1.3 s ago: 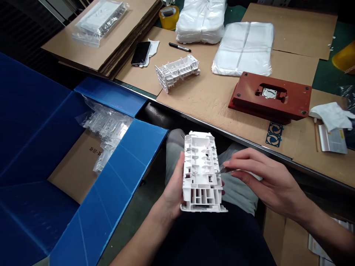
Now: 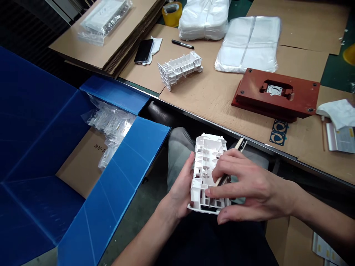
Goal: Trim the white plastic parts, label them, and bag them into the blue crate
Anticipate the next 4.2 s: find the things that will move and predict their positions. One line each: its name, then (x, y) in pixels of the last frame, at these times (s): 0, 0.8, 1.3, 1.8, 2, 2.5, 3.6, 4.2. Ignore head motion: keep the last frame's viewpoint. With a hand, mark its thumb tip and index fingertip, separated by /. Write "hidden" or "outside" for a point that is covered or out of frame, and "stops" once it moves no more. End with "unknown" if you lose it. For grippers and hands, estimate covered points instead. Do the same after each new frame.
white plastic housing: (208, 174) (169, 153) (162, 156) (161, 154) (161, 155) (161, 155) (208, 175) (213, 200)
cream-handled trimming knife: (231, 161) (237, 166) (226, 173) (227, 172) (226, 174) (225, 175) (258, 153) (268, 132)
left hand: (197, 155)/(219, 160) (185, 155)/(169, 137) (185, 160)/(163, 139) (187, 160)/(161, 139) (187, 159)/(161, 140) (186, 160)/(163, 140) (187, 156)/(211, 153) (188, 166)/(234, 195)
right hand: (221, 219)/(208, 199) (231, 168)/(227, 155) (218, 181)/(220, 160) (218, 180)/(221, 160) (218, 179)/(221, 161) (217, 183)/(220, 166) (251, 156)/(244, 140) (237, 169)/(223, 153)

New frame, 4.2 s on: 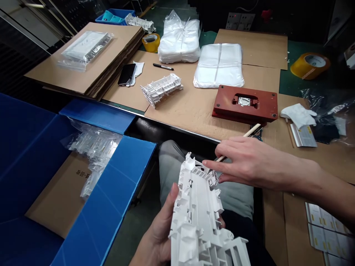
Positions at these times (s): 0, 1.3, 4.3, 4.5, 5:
white plastic housing: (200, 214) (196, 198) (201, 178) (199, 179) (195, 182)
cream-handled trimming knife: (239, 142) (236, 162) (304, 239) (297, 222) (266, 190)
metal plate with yellow strips: hidden hidden (311, 210) (303, 193) (250, 177)
left hand: (174, 183)/(220, 205) (183, 187)/(206, 179) (208, 195)/(194, 159) stops
right hand: (218, 180)/(206, 165) (222, 154)/(218, 151) (307, 208)/(309, 216) (300, 194)/(303, 200) (247, 182)/(251, 181)

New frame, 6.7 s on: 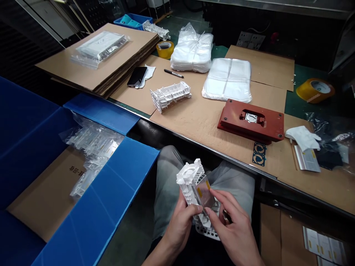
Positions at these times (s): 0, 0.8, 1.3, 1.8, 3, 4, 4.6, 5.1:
white plastic housing: (196, 196) (202, 222) (200, 219) (201, 220) (204, 221) (204, 223) (198, 214) (200, 208)
cream-handled trimming knife: (226, 216) (226, 207) (218, 225) (219, 226) (221, 229) (219, 235) (277, 204) (269, 154)
metal plate with yellow strips: (204, 194) (202, 212) (199, 215) (200, 218) (203, 218) (203, 220) (196, 206) (197, 195)
left hand: (200, 207)/(191, 178) (194, 209)/(204, 189) (210, 228)/(186, 185) (210, 235)/(191, 191) (215, 234)/(203, 204) (211, 235)/(202, 208) (209, 225)/(197, 194) (203, 196)/(198, 184)
right hand: (209, 209)/(206, 193) (210, 214)/(202, 195) (204, 219)/(203, 202) (205, 224)/(203, 204) (208, 226)/(205, 206) (208, 229)/(206, 211) (247, 184)/(237, 185) (262, 153)/(259, 151)

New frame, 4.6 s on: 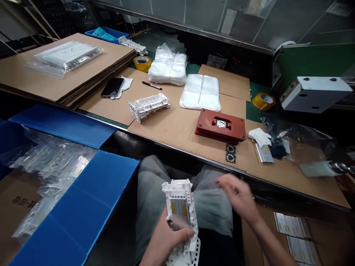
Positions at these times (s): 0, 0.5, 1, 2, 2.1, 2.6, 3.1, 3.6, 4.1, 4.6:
white plastic housing: (182, 220) (182, 212) (181, 215) (172, 202) stops
cream-handled trimming knife: (244, 194) (238, 154) (265, 172) (208, 207) (208, 207) (208, 206) (210, 206) (209, 206) (211, 207) (212, 210)
metal plate with yellow strips: (180, 212) (178, 200) (178, 204) hidden hidden hidden hidden hidden hidden hidden
black square fan-pattern label: (231, 158) (230, 155) (247, 150) (180, 206) stops
left hand: (192, 227)/(180, 201) (183, 199)/(180, 190) (177, 200)/(174, 188) (176, 203)/(164, 205) (175, 204)/(163, 206) (174, 203)/(162, 207) (175, 204)/(164, 208) stops
right hand: (221, 182)/(214, 184) (233, 154)/(231, 152) (252, 158)/(254, 151) (190, 204)/(194, 177) (190, 203)/(195, 177) (188, 203)/(192, 178) (189, 202)/(194, 178) (188, 202)/(194, 179) (191, 202)/(196, 180) (190, 202)/(198, 179)

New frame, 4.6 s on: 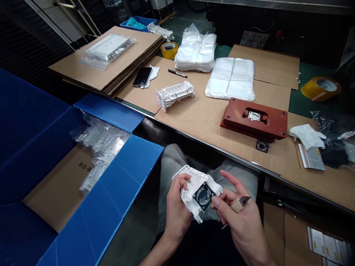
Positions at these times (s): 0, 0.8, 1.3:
right hand: (214, 194)/(221, 172) (213, 193)/(220, 172) (211, 193)/(214, 175)

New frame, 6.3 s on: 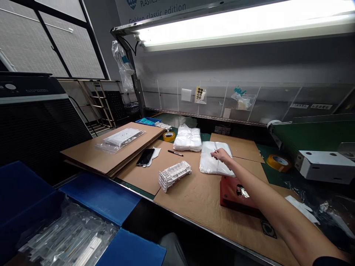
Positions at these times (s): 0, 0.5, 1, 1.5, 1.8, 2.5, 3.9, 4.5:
cream-handled trimming knife: (216, 150) (225, 162) outside outside outside outside outside outside
clear plastic bag: hidden (216, 159) (223, 225) outside outside outside outside outside
right hand: (210, 154)/(211, 153) (212, 154)/(211, 155) outside outside outside outside outside outside

